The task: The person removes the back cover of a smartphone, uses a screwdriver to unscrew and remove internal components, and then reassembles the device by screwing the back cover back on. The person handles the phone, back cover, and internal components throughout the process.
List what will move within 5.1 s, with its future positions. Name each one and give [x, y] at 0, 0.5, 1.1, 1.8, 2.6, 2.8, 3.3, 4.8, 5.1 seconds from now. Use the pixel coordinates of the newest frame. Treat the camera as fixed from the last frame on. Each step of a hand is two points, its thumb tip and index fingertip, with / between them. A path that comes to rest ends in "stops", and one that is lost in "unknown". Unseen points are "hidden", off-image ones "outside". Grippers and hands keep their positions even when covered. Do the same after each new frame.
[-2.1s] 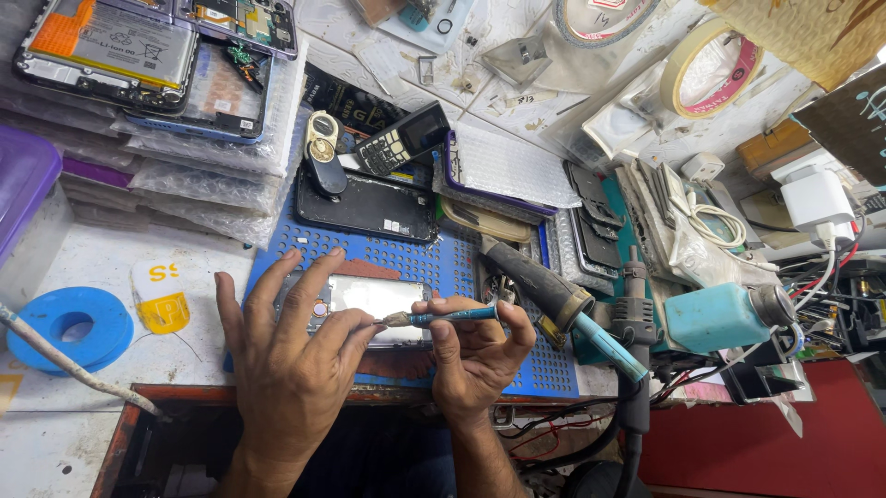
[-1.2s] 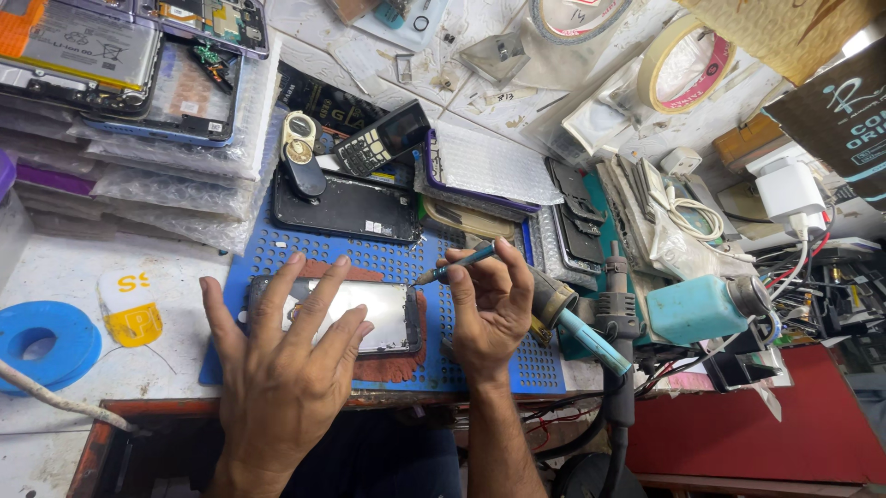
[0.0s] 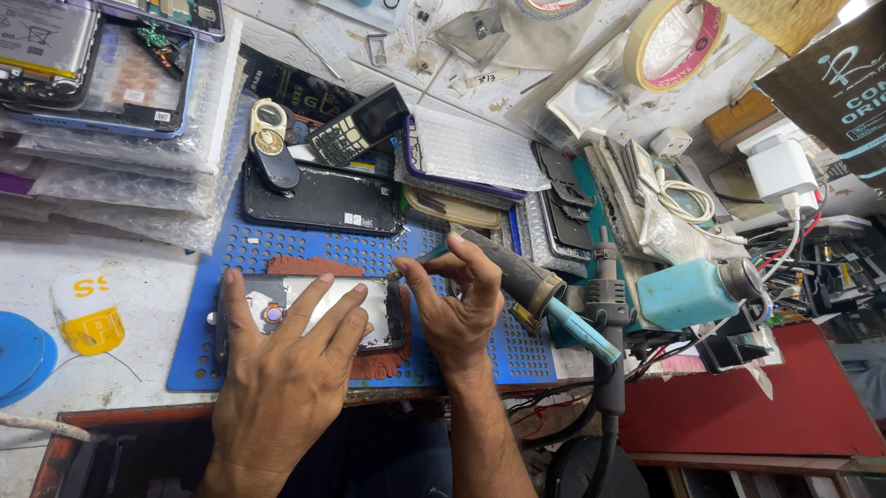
blue precision screwdriver: [424, 259] [407, 245] [415, 246] [454, 275] [421, 328] [421, 333] [459, 327] [437, 327] [432, 321]
left hand: [358, 337]/[360, 313] [359, 339]/[361, 312] [364, 338]/[361, 311] [363, 343]/[354, 321] [367, 353]/[348, 348] [366, 353]/[355, 342] [374, 363]/[375, 346] [373, 362]/[377, 336] [373, 360]/[376, 338]
right hand: [407, 265]/[452, 235] [407, 252]/[439, 215] [402, 256]/[446, 217] [439, 281]/[501, 250] [412, 336]/[474, 308] [406, 345]/[472, 320] [453, 333]/[511, 309] [419, 341]/[471, 316] [420, 340]/[470, 310]

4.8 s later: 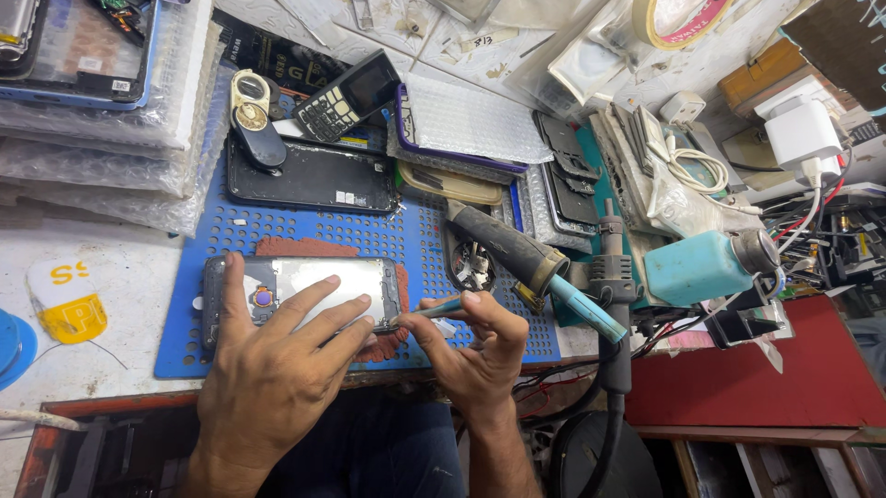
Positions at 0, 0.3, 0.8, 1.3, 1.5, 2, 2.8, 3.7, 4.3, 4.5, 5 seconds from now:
blue precision screwdriver: [431, 311] [426, 305] [529, 370] [564, 331] [561, 329] [534, 314] [502, 280] [517, 289] [522, 295] [525, 295] [531, 303]
left hand: [365, 349]/[369, 322] [365, 347]/[367, 324] [366, 352]/[365, 321] [493, 321]/[494, 278] [505, 312]/[507, 263] [494, 297]/[466, 242] [466, 307]/[451, 271] [482, 284]/[461, 239] [474, 259]/[459, 263] [478, 260]/[462, 261] [469, 260]/[473, 257]
right hand: [413, 326]/[466, 299] [414, 325]/[465, 293] [513, 371]/[587, 392] [560, 329]/[621, 349] [562, 331]/[623, 348] [526, 313]/[585, 331] [493, 288]/[528, 298] [513, 294]/[556, 304] [521, 302]/[565, 317] [523, 302]/[566, 320] [528, 308]/[575, 321]

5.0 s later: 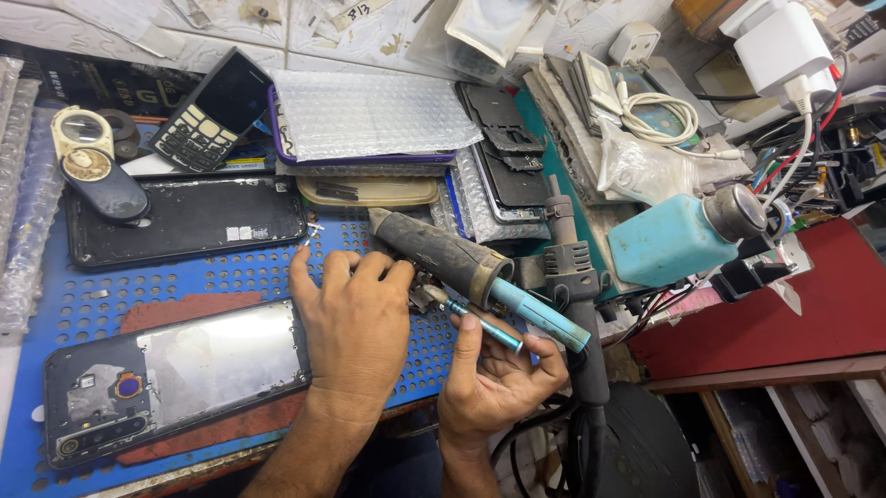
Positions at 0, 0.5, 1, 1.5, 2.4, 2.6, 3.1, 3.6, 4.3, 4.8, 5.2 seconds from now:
blue precision screwdriver: [475, 318] [489, 331] [494, 359] outside hidden hidden outside [727, 251] [446, 491] [418, 489] outside
left hand: [394, 281]/[400, 275] [446, 322]/[430, 278] [406, 290]/[414, 279] [403, 332]/[407, 291] [263, 383]/[262, 371] [263, 378]/[263, 370] [289, 388]/[278, 374] outside outside outside outside
right hand: [473, 324]/[529, 332] [485, 335]/[534, 347] [493, 362]/[548, 382] outside outside outside outside [551, 395]/[548, 390] outside/[398, 493] [360, 491]/[354, 454] outside

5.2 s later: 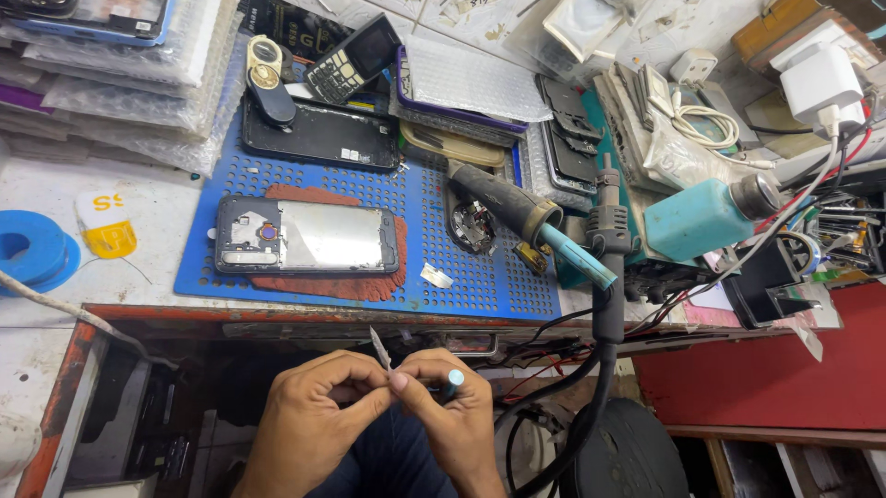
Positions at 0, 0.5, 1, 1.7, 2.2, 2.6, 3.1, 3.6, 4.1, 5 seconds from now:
blue precision screwdriver: [450, 387] [462, 384] [512, 295] [503, 257] [500, 253] [500, 250] [510, 253] [477, 327] [480, 331] [522, 322]
small clear plastic bag with orange patch: [381, 351] [413, 350] [446, 273] [443, 241] [442, 243] [447, 240] [457, 239] [497, 247] [482, 270] [498, 273]
left hand: [392, 394]/[386, 389] [409, 362]/[402, 354] [426, 260]/[428, 246] [417, 223]/[428, 212] [434, 235]/[437, 224] [431, 232]/[440, 216] [444, 230]/[462, 199] [500, 238]/[483, 220] [508, 245]/[481, 236] [497, 269]/[487, 257]
right hand: [401, 381]/[398, 380] [421, 379]/[435, 351] [461, 278]/[462, 262] [459, 245]/[462, 232] [455, 244]/[460, 231] [456, 244]/[458, 229] [464, 241]/[465, 230] [497, 271]/[484, 258] [490, 278]/[478, 272] [508, 290]/[509, 262]

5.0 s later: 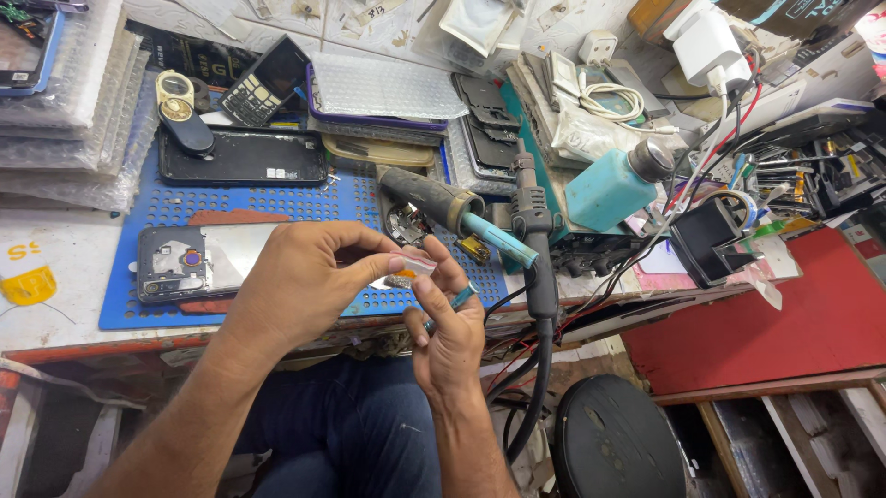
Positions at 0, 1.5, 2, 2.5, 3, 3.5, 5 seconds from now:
blue precision screwdriver: [446, 310] [845, 77] [816, 112] [783, 149] [448, 283] [374, 229] [349, 224]
right hand: [426, 281]/[428, 255] [788, 59]/[816, 47] [763, 27]/[794, 2] [755, 147]/[778, 132] [453, 296]/[496, 272] [381, 236]/[411, 209] [359, 227]/[391, 196]

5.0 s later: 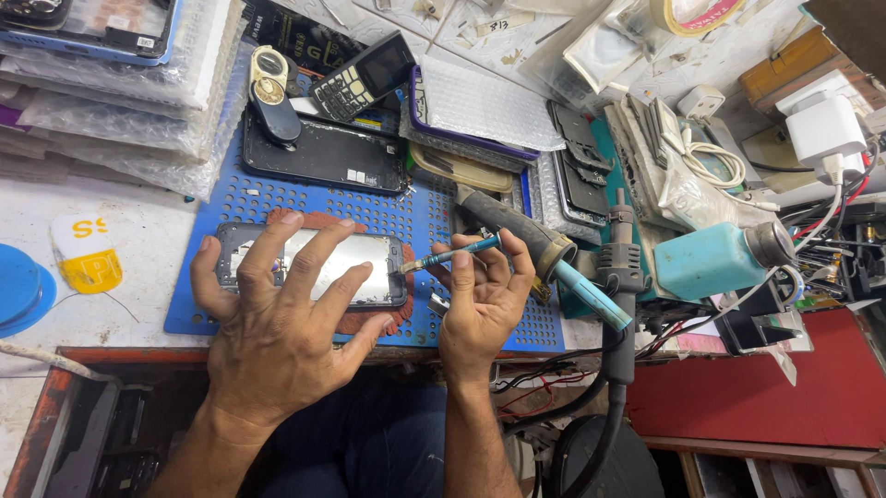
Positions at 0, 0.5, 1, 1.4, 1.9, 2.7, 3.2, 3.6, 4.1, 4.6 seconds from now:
blue precision screwdriver: [448, 255] [425, 248] [418, 246] [417, 241] [474, 261] [432, 268] [433, 288] [421, 295] [434, 240] [423, 240]
left hand: [390, 324]/[360, 281] [383, 320]/[363, 291] [379, 308]/[366, 286] [381, 310]/[367, 287] [383, 313]/[367, 288] [371, 310]/[360, 306] [369, 309]/[350, 310] [374, 313]/[352, 298] [376, 317]/[349, 287] [378, 317]/[349, 288]
right hand: [460, 261]/[500, 233] [409, 263]/[448, 227] [411, 251]/[447, 209] [407, 259]/[444, 211] [470, 269]/[522, 237] [436, 276]/[492, 235] [426, 299]/[491, 270] [414, 304]/[482, 279] [429, 254]/[482, 217] [418, 252]/[463, 215]

